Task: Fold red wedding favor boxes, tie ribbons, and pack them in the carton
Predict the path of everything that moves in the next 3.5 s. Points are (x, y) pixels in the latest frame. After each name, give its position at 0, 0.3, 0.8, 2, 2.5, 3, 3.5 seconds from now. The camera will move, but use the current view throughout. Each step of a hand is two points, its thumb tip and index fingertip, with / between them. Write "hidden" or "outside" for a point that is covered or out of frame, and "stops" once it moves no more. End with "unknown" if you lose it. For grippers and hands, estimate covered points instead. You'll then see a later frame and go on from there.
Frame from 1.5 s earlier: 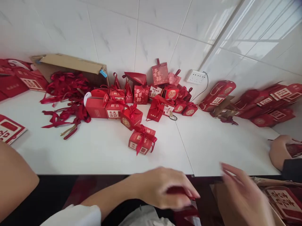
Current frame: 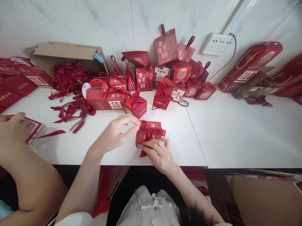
left hand: (138, 129)/(141, 130) (150, 131)/(150, 131) (150, 129)/(148, 133) (141, 129)/(142, 130) (141, 128)/(140, 130) (140, 127)/(141, 127) (143, 127)/(143, 127)
right hand: (146, 149)/(140, 146) (148, 151)/(143, 149) (165, 146)/(162, 158) (158, 122)/(164, 132) (161, 126)/(164, 136) (162, 128)/(166, 137) (141, 214)/(142, 191)

